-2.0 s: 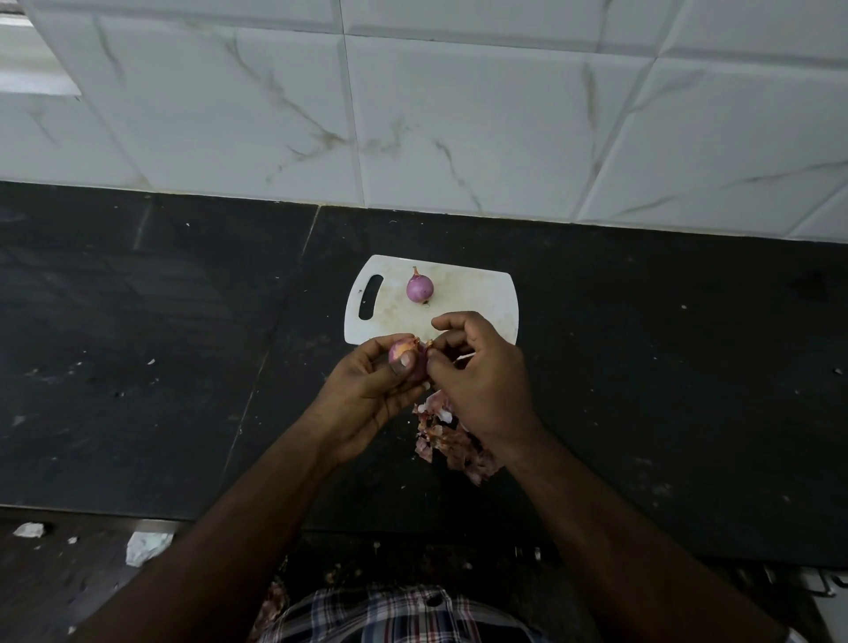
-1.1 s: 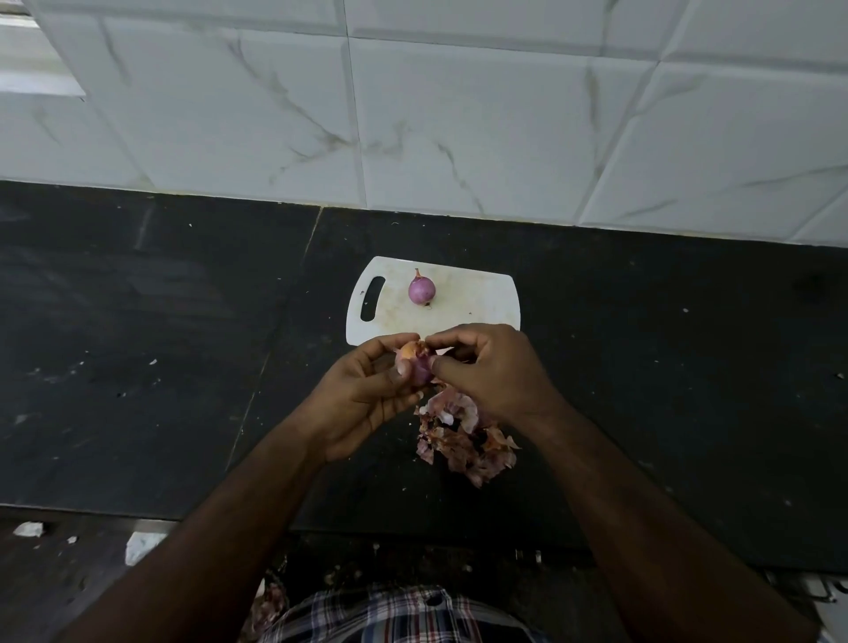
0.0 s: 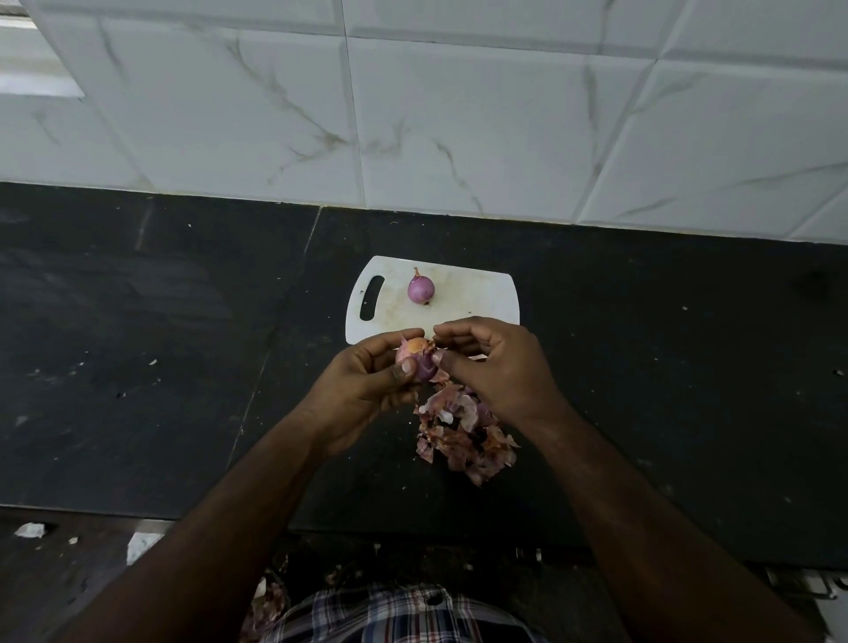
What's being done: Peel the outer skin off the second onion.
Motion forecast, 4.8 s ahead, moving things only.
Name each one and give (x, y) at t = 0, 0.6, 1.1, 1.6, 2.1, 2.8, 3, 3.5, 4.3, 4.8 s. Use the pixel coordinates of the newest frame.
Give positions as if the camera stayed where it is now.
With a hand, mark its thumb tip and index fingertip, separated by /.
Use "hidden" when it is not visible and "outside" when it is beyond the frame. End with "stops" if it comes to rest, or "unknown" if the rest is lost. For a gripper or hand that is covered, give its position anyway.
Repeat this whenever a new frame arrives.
small red onion: (417, 359) (421, 371) (412, 373) (416, 373) (414, 369) (414, 365) (415, 367) (414, 371) (412, 378) (411, 369)
left hand: (414, 367)/(425, 337) (409, 369)/(427, 355) (416, 380)/(429, 351) (410, 375)/(424, 356) (404, 369)/(417, 352) (398, 364)/(413, 346) (397, 368)/(415, 352) (403, 376)/(419, 353) (411, 384)/(421, 360) (408, 380)/(420, 350)
right hand: (441, 354)/(434, 328) (454, 354)/(447, 336) (424, 364)/(421, 339) (436, 353)/(422, 344) (439, 355)/(439, 356) (444, 360)/(446, 360) (444, 365)/(451, 368) (449, 353)/(437, 336) (427, 361)/(423, 353) (452, 378)/(448, 376)

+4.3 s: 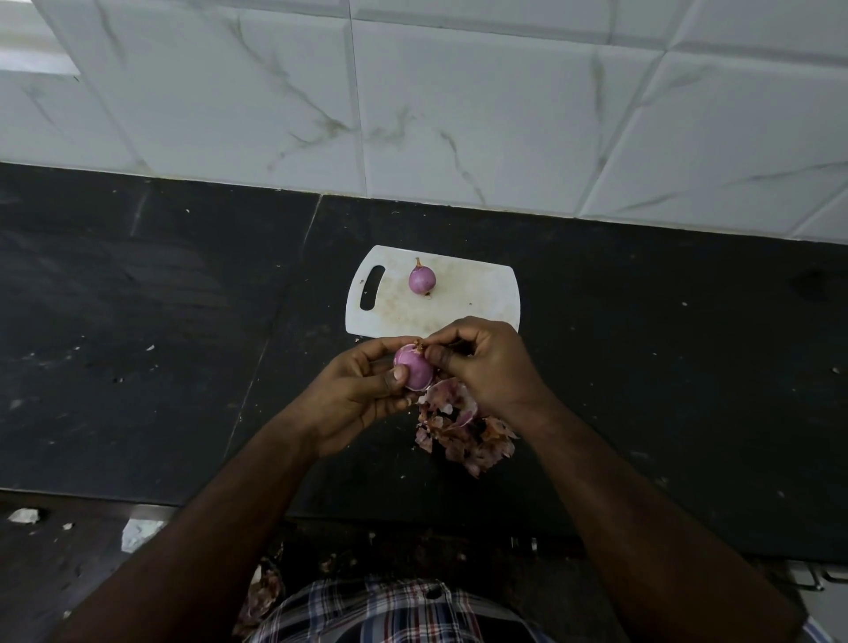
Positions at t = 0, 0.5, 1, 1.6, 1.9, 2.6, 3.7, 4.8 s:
left hand: (414, 373)/(423, 349) (410, 369)/(422, 339) (405, 365)/(419, 345) (416, 374)/(424, 345) (421, 382)/(433, 344) (420, 390)/(437, 350) (422, 392)/(443, 361) (425, 389)/(447, 361)
right hand: (429, 351)/(426, 342) (453, 368)/(449, 366) (456, 381)/(452, 364) (453, 346)/(436, 330) (422, 357)/(419, 340) (433, 358)/(427, 352) (427, 388)/(435, 373) (430, 385)/(449, 362)

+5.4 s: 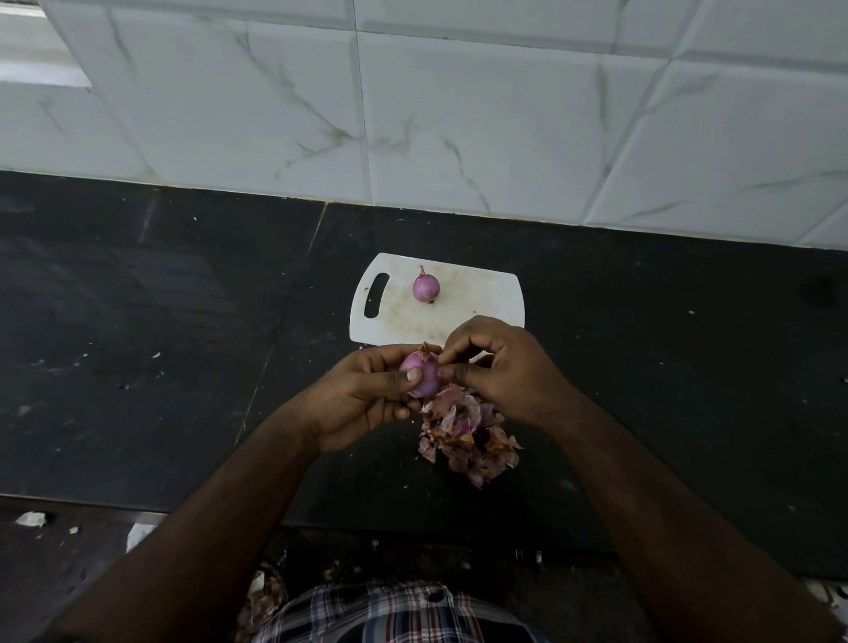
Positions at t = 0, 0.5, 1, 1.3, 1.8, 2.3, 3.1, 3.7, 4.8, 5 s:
small red onion: (421, 374) (408, 356) (414, 360) (408, 361) (413, 367) (424, 376) (425, 380) (425, 365) (416, 352) (419, 355)
left hand: (418, 377)/(440, 360) (403, 357)/(423, 341) (423, 364)/(430, 340) (410, 368)/(418, 338) (411, 377)/(422, 343) (422, 382)/(429, 351) (421, 380)/(435, 360) (415, 362)/(430, 348) (416, 339)/(418, 331) (416, 350)/(416, 333)
right hand: (440, 373)/(440, 360) (457, 395)/(453, 391) (433, 351)/(433, 327) (454, 356)/(452, 339) (466, 377)/(461, 352) (426, 394)/(420, 355) (427, 400)/(438, 377) (427, 378)/(434, 356) (422, 352)/(427, 326) (425, 359)/(427, 333)

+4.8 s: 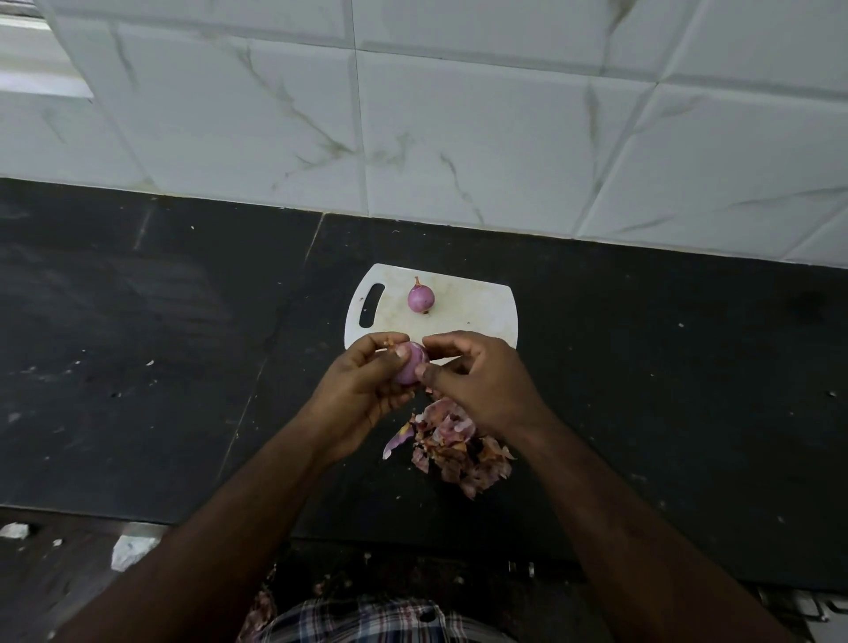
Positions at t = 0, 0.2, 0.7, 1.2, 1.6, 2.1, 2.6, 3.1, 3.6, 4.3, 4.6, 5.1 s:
small red onion: (409, 362) (412, 365) (421, 366) (417, 369) (411, 368) (418, 378) (421, 379) (416, 370) (414, 373) stops
left hand: (409, 349)/(412, 342) (409, 360)/(410, 343) (420, 370)/(420, 346) (412, 365)/(419, 346) (404, 361)/(418, 341) (416, 378)/(425, 354) (422, 381)/(427, 357) (421, 376)/(419, 345) (419, 390)/(417, 353) (414, 401)/(418, 354) (434, 398)/(419, 358) (419, 392)/(422, 357)
right hand: (415, 362)/(420, 336) (418, 369)/(420, 343) (421, 370)/(428, 351) (445, 361)/(428, 346) (455, 367)/(444, 350) (423, 383)/(422, 351) (430, 377)/(430, 359) (438, 359)/(437, 355) (441, 359)/(438, 346) (449, 356)/(442, 341) (438, 368)/(422, 351) (432, 375)/(423, 360)

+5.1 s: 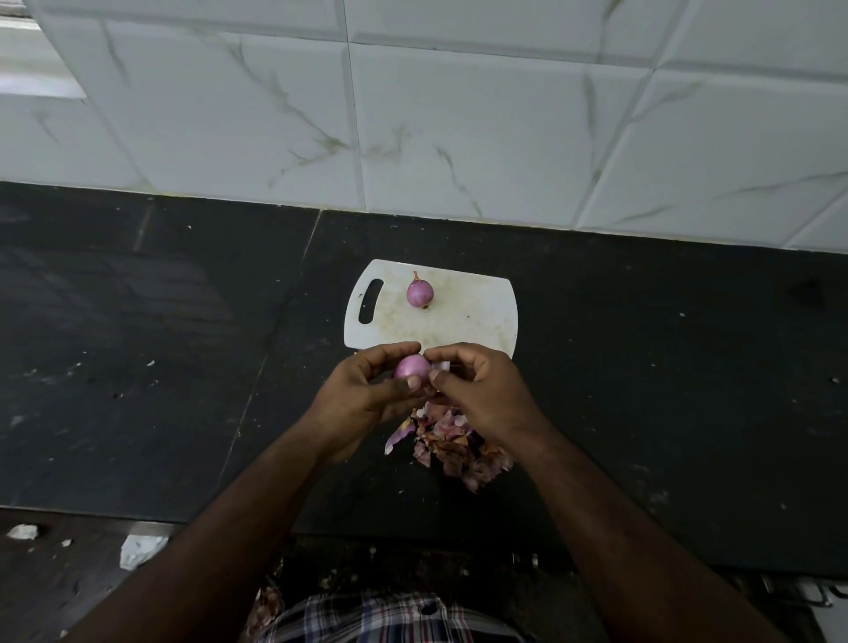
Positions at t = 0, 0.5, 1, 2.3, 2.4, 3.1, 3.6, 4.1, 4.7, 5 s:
small red onion: (413, 373) (414, 368) (419, 365) (423, 370) (421, 369) (402, 357) (389, 366) (401, 365) (415, 359) (422, 353)
left hand: (418, 386)/(422, 351) (415, 372)/(424, 349) (423, 370)/(426, 344) (422, 367)/(431, 362) (424, 365)/(428, 358) (421, 375)/(408, 336) (374, 359)/(402, 346) (388, 357)/(418, 347) (417, 360)/(427, 339) (416, 356)/(430, 330)
right hand: (432, 369)/(422, 354) (426, 374)/(430, 357) (435, 369)/(440, 359) (444, 359)/(438, 360) (435, 360)/(434, 358) (454, 386)/(452, 374) (466, 366)/(456, 345) (439, 391)/(430, 351) (437, 344)/(434, 345) (461, 343)/(446, 348)

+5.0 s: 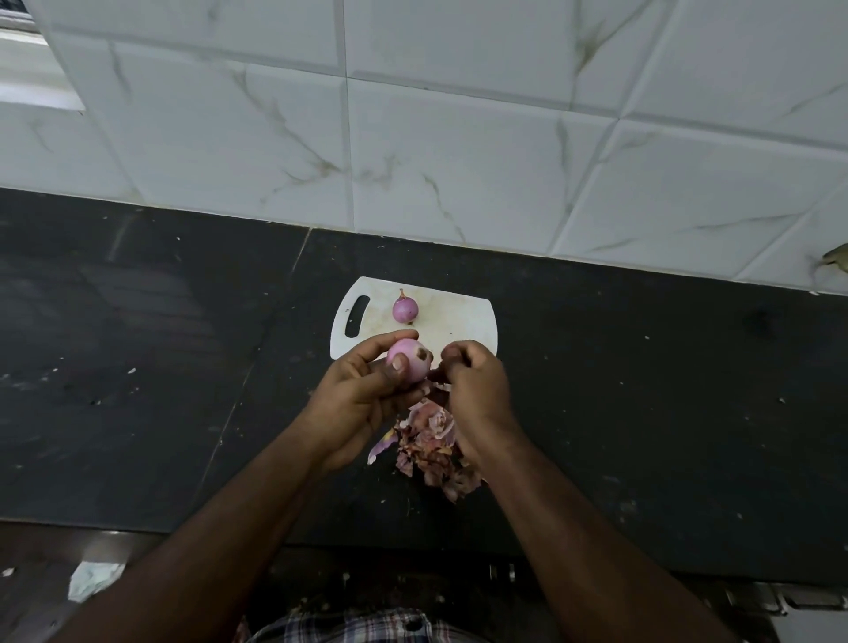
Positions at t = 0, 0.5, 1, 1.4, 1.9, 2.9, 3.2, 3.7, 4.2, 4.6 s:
small red onion: (409, 361) (403, 366) (404, 376) (425, 382) (427, 374) (446, 381) (433, 378) (426, 362) (425, 353) (408, 352)
left hand: (404, 362)/(417, 340) (408, 371)/(413, 345) (413, 392)/(405, 363) (396, 368)/(410, 370) (402, 337)/(401, 367) (382, 325)/(389, 366) (421, 384)/(429, 357) (411, 364)/(417, 366) (402, 353)/(412, 345) (409, 347)/(416, 334)
right hand: (446, 353)/(431, 358) (431, 358)/(429, 364) (412, 379)/(415, 350) (418, 377)/(416, 353) (430, 354)/(410, 356) (440, 359)/(418, 364) (443, 347)/(421, 368) (441, 349)/(441, 363) (442, 350)/(446, 325) (464, 344)/(447, 331)

